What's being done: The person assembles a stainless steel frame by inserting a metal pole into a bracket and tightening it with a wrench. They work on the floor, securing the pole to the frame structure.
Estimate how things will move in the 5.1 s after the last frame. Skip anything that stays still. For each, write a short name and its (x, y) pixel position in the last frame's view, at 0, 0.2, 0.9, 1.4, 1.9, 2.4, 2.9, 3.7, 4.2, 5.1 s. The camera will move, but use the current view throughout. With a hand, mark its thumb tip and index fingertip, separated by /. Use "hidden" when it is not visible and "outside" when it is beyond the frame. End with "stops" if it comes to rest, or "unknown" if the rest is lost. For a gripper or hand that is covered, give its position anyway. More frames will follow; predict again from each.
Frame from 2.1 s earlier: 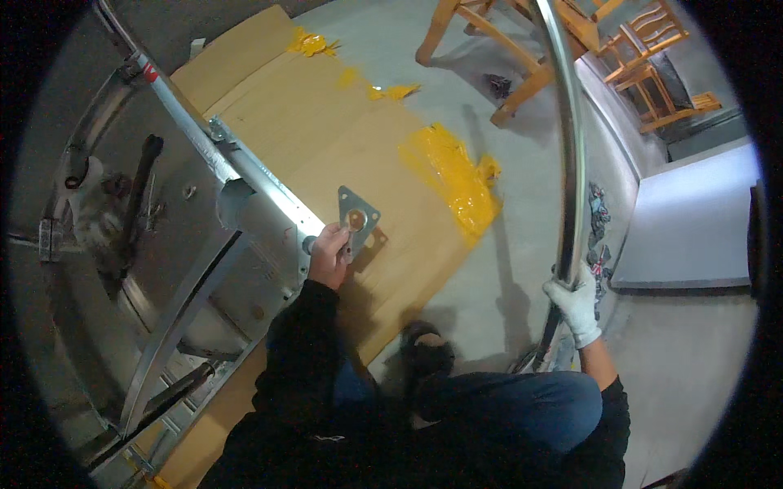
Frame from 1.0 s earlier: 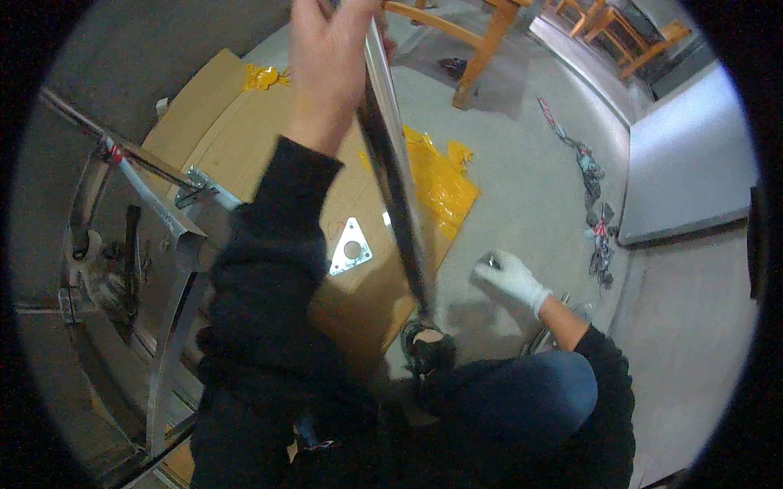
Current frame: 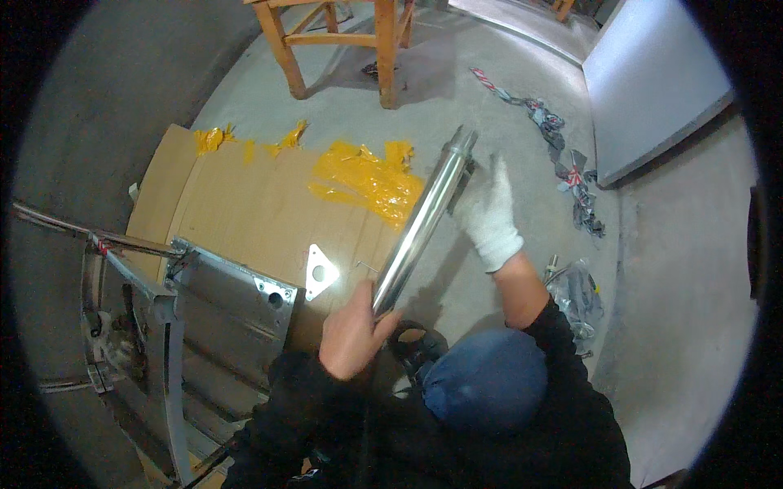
stainless steel pole: (398, 271) (380, 308) (384, 291) (395, 300) (381, 316) (377, 305) (381, 314) (384, 308) (393, 279) (384, 291)
metal foot cap: (462, 139) (433, 205) (391, 257) (404, 271) (391, 282) (387, 262) (398, 260) (402, 254) (396, 249) (390, 255)
left hand: (397, 316)/(372, 292) (377, 356)/(356, 336) (401, 296)/(379, 286) (413, 308)/(386, 285) (400, 325)/(374, 312) (398, 312)/(383, 297) (405, 324)/(402, 309) (411, 309)/(403, 293) (404, 289)/(379, 279) (398, 295)/(381, 286)
right hand: (500, 155)/(453, 150) (438, 176)/(415, 181) (374, 228)/(375, 231) (378, 235)/(372, 237) (359, 255)/(352, 253) (369, 229)/(366, 228) (375, 224)/(370, 223) (378, 218)/(378, 219) (376, 221)/(378, 217) (371, 217)/(368, 215)

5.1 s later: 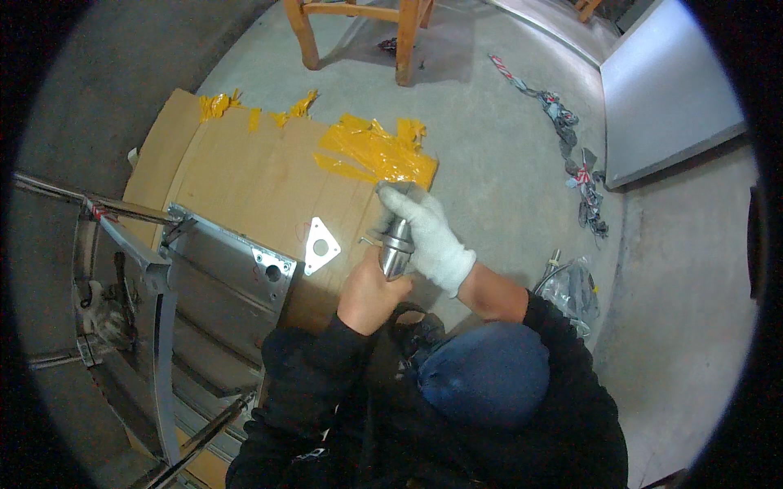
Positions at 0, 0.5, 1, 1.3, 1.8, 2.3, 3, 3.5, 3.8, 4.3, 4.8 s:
stainless steel pole: (391, 269) (391, 271) (397, 264) (399, 261) (399, 290) (310, 286) (457, 212) (403, 154) (411, 205) (393, 222) (390, 214)
triangular metal bracket: (319, 247) (319, 247) (319, 247) (319, 247) (319, 247) (319, 247) (319, 247) (316, 236) (279, 220) (251, 186) (232, 169)
metal foot cap: (400, 232) (397, 238) (405, 227) (406, 226) (421, 167) (424, 233) (406, 157) stops
left hand: (406, 274)/(389, 264) (406, 280)/(388, 265) (411, 270)/(391, 256) (415, 269)/(390, 251) (412, 305)/(399, 284) (330, 180)/(341, 186) (319, 192)/(309, 185) (330, 263)/(325, 253) (277, 209)/(279, 208) (250, 193)/(256, 189) (239, 183)/(241, 171)
right hand: (387, 191)/(383, 189) (382, 208)/(379, 206) (389, 194)/(387, 193) (389, 193)/(387, 192) (419, 121)/(418, 126) (422, 222)/(430, 209) (544, 92)/(521, 71) (429, 203)/(443, 180) (445, 238)/(449, 221) (435, 242)/(438, 230) (430, 240)/(431, 222)

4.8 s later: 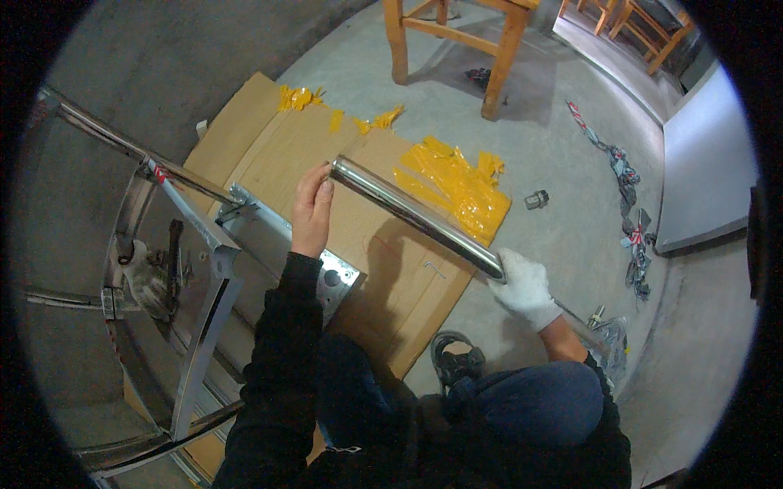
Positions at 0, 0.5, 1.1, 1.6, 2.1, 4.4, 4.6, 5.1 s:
stainless steel pole: (462, 246) (453, 251) (440, 265) (441, 261) (426, 270) (320, 181) (285, 174) (234, 188)
triangular metal bracket: (333, 170) (320, 181) (312, 180) (306, 181) (344, 209) (344, 271) (335, 269) (331, 279)
left hand: (325, 184)/(327, 172) (305, 175)/(315, 163) (304, 182)/(314, 163) (298, 170)/(318, 152) (341, 213)/(359, 185) (347, 265)/(355, 242) (325, 271)/(328, 250) (326, 287)/(313, 263)
right hand: (496, 278)/(499, 261) (492, 285)/(496, 259) (482, 307)/(485, 287) (484, 296)/(488, 276) (465, 322)/(466, 295) (129, 105)/(179, 88) (135, 138)/(179, 114) (141, 185)/(175, 154)

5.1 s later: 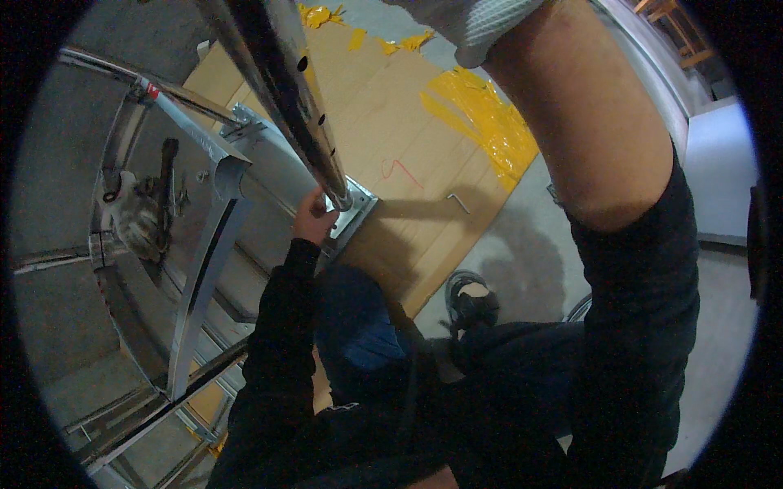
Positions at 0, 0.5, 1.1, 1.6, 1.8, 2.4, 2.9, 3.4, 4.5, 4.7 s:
stainless steel pole: (267, 61) (249, 169) (250, 156) (160, 151) (171, 160) (165, 170) (158, 138) (143, 141) (144, 156) (146, 164)
left hand: (338, 213)/(325, 187) (337, 218)/(324, 202) (351, 215)/(339, 200) (348, 218)/(336, 200) (360, 214)/(341, 178) (351, 222)/(337, 189) (356, 222)/(341, 206) (359, 217)/(341, 193) (352, 211)/(339, 190) (351, 214)/(339, 194)
right hand: (125, 55)/(184, 21) (125, 113)/(174, 61) (148, 180)/(174, 122) (208, 104)/(216, 93) (349, 142)/(366, 139) (358, 195)/(364, 186) (337, 185)/(330, 158) (286, 205)/(295, 164) (284, 213)/(276, 176) (277, 197)/(277, 165)

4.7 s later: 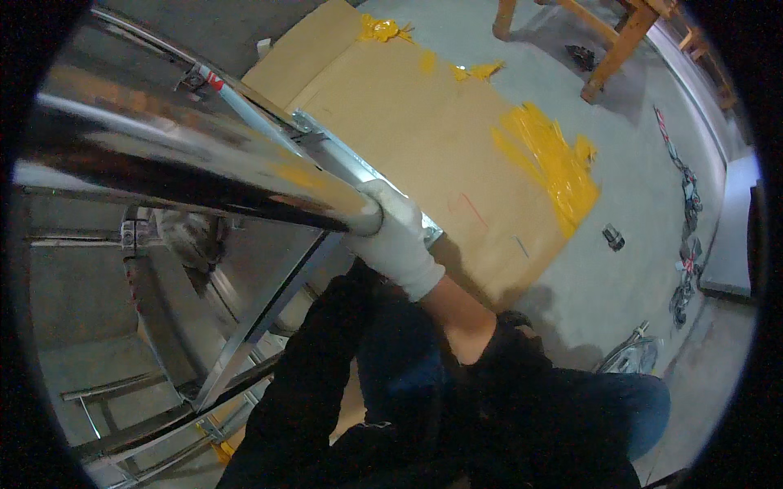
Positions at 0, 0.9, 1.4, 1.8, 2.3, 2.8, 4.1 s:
stainless steel pole: (208, 169) (280, 151) stops
left hand: (408, 242)/(396, 219) (344, 255)/(333, 241) (360, 261)/(350, 250) (351, 254)/(352, 254) (393, 242)/(385, 240) (395, 242)/(387, 242) (387, 243)/(390, 241)
right hand: (349, 223)/(355, 189) (480, 157)/(474, 151) (480, 196)/(477, 196) (436, 238)/(446, 230) (433, 231)/(444, 226) (433, 224)/(445, 228) (439, 229)/(440, 223)

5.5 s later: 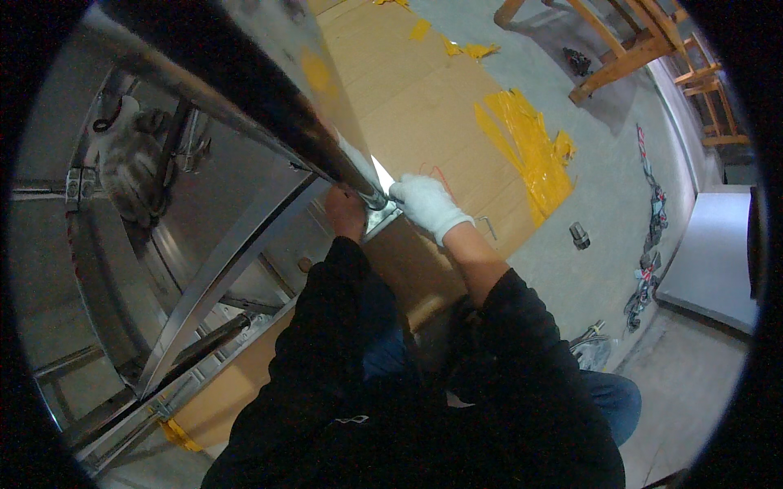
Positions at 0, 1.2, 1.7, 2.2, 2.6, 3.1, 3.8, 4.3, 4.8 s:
left hand: (349, 185)/(352, 188) (347, 182)/(351, 187) (349, 186)/(351, 192) (352, 186)/(352, 187) (351, 185)/(353, 185) (342, 189)/(344, 190) (375, 220)/(376, 227) (355, 198)/(344, 189) (358, 197)/(351, 193)
right hand: (402, 199)/(400, 198) (399, 200)/(401, 197) (398, 198)/(401, 195) (397, 198)/(401, 195) (400, 196)/(402, 196) (395, 189)/(407, 189) (394, 225)/(386, 218) (376, 173)/(374, 169) (369, 172)/(371, 167)

